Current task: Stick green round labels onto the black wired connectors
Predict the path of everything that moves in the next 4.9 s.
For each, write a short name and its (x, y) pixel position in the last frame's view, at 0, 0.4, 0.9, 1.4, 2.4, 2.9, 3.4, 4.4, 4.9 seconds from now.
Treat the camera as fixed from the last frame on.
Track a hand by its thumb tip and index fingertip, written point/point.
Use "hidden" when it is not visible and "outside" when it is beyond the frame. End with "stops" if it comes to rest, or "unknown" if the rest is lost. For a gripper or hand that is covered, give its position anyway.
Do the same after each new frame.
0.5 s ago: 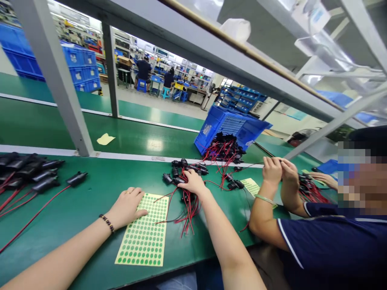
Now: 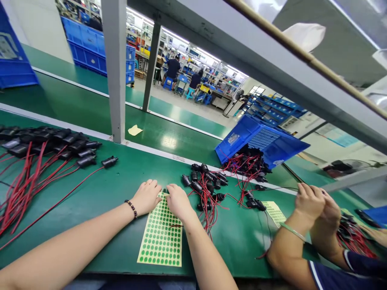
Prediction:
yellow sheet of green round labels: (162, 230) (165, 229) (155, 210) (153, 210) (152, 223) stops
black connector with red wire: hidden (179, 192) hidden hidden (164, 182) (160, 194) (158, 195) (158, 196) (157, 199)
left hand: (161, 198)/(160, 194) (155, 194)/(161, 190) (158, 173)/(157, 178) (157, 178)/(157, 182) (162, 187)/(165, 177) (163, 199)/(164, 192) (160, 202)/(166, 195) (160, 202)/(165, 197) (156, 205)/(165, 198)
right hand: (168, 196)/(165, 189) (175, 195)/(174, 188) (179, 178)/(175, 180) (162, 180)/(159, 182) (166, 187)/(180, 169) (173, 190)/(172, 193) (168, 195)/(167, 198) (169, 197)/(169, 200) (165, 200)/(170, 196)

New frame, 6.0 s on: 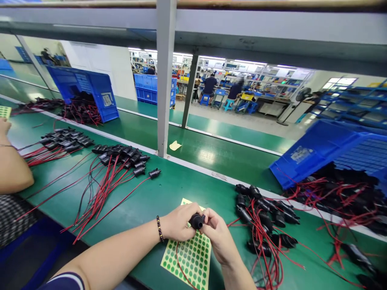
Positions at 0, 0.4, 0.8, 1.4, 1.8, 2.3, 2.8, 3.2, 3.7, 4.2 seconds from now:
yellow sheet of green round labels: (189, 251) (189, 251) (189, 251) (189, 251) (191, 252) (193, 237) (190, 219) (187, 216) stops
black connector with red wire: (197, 221) (198, 218) (168, 177) (156, 172) (150, 170) stops
left hand: (191, 228)/(201, 221) (194, 226)/(200, 212) (170, 184)/(170, 176) (158, 166)/(155, 159) (193, 224)/(192, 203) (196, 193)/(193, 196) (181, 238)/(181, 242) (180, 247)/(180, 245) (185, 238)/(182, 242) (181, 239)/(177, 240)
right hand: (200, 225)/(208, 224) (199, 220)/(205, 223) (206, 210)/(206, 215) (213, 209)/(215, 214) (213, 214)/(209, 207) (217, 206)/(217, 196) (209, 253)/(205, 240) (196, 248)/(194, 253) (195, 246)/(197, 248) (195, 242)/(197, 244)

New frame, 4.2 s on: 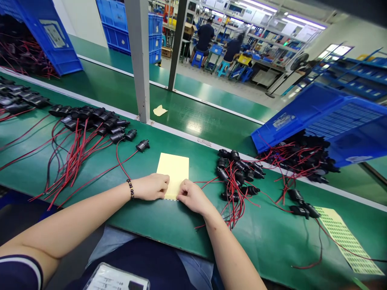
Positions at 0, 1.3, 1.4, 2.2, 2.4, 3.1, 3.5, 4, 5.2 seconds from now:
yellow sheet of green round labels: (172, 175) (172, 175) (172, 175) (173, 175) (172, 174) (172, 176) (179, 193) (170, 183) (170, 185)
left hand: (166, 196)/(162, 197) (162, 191)/(159, 194) (162, 191)/(159, 194) (166, 193)/(161, 194) (166, 192)/(161, 193) (158, 189)/(159, 192) (156, 194)/(156, 184) (166, 162)/(167, 157) (185, 175)/(189, 175)
right hand: (179, 197)/(181, 198) (184, 196)/(185, 199) (181, 196)/(183, 198) (172, 196)/(179, 196) (174, 197)/(180, 197) (182, 198)/(185, 198) (201, 185)/(203, 192) (218, 166)/(217, 168) (189, 180)/(196, 176)

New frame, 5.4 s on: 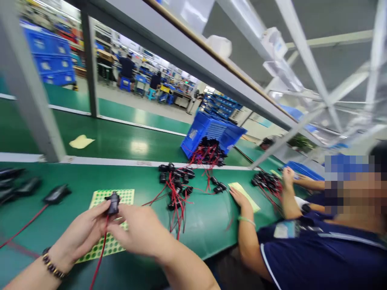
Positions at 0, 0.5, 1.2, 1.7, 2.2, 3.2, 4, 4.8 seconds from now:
black connector with red wire: (113, 203) (100, 210) (100, 208) (105, 208) (100, 209) (104, 214) (106, 217) (107, 215)
left hand: (115, 204)/(120, 199) (110, 216)/(110, 215) (109, 213)/(111, 210) (109, 213)/(113, 204) (104, 205)/(109, 206) (106, 219)/(110, 209) (102, 225)/(112, 210) (101, 225)/(111, 212)
right hand: (114, 223)/(116, 215) (136, 185)/(132, 186) (132, 190)/(131, 193) (120, 203)/(123, 207) (122, 200)/(125, 205) (112, 213)/(112, 217) (113, 218)/(118, 209) (108, 218)/(112, 210)

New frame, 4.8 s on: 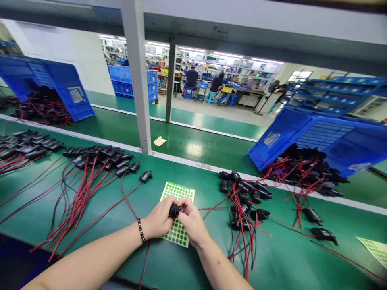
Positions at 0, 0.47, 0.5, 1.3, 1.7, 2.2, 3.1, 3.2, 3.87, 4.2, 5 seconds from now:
black connector with red wire: (175, 210) (151, 185) (145, 182) (128, 177) stops
black connector with red wire: hidden hidden hidden hidden hidden (187, 196) (174, 196) (176, 196) (180, 202) (179, 202) (181, 205)
left hand: (170, 217)/(178, 208) (152, 192)/(155, 183) (147, 189)/(150, 179) (186, 202)/(187, 197) (178, 195)/(177, 200) (180, 196)/(187, 198) (180, 201)/(178, 200) (181, 203)/(181, 200) (184, 206)/(185, 201) (183, 207)/(185, 202) (181, 210)/(186, 206)
right hand: (176, 214)/(179, 207) (184, 203)/(186, 199) (185, 203)/(187, 199) (206, 195)/(203, 196) (228, 193)/(226, 183) (188, 205)/(188, 190) (193, 191)/(191, 193) (194, 191)/(192, 193) (188, 204)/(187, 207) (187, 205)/(186, 208) (187, 208)/(191, 205)

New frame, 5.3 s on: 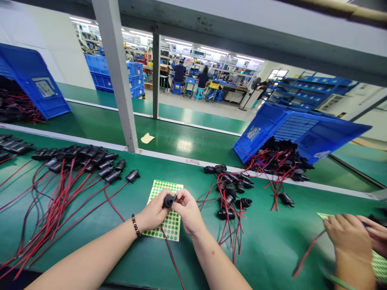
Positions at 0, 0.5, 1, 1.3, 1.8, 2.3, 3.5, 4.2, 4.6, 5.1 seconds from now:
black connector with red wire: (169, 201) (172, 203) (150, 185) (109, 163) hidden hidden hidden hidden hidden hidden
black connector with red wire: hidden hidden hidden hidden hidden (209, 171) (163, 185) (166, 196) (170, 203) (170, 202)
left hand: (169, 207)/(175, 201) (169, 209)/(175, 202) (149, 192)/(150, 183) (110, 168)/(111, 163) (169, 202)/(173, 190) (176, 215)/(179, 211) (166, 184)/(169, 191) (177, 203)/(172, 194) (178, 207)/(174, 202) (174, 209)/(174, 202)
right hand: (175, 206)/(180, 200) (174, 207)/(180, 199) (176, 196)/(177, 193) (174, 198)/(176, 197) (195, 187)/(194, 189) (212, 173)/(206, 169) (180, 184)/(177, 185) (184, 192)/(184, 196) (177, 203)/(177, 207) (176, 205)/(177, 207)

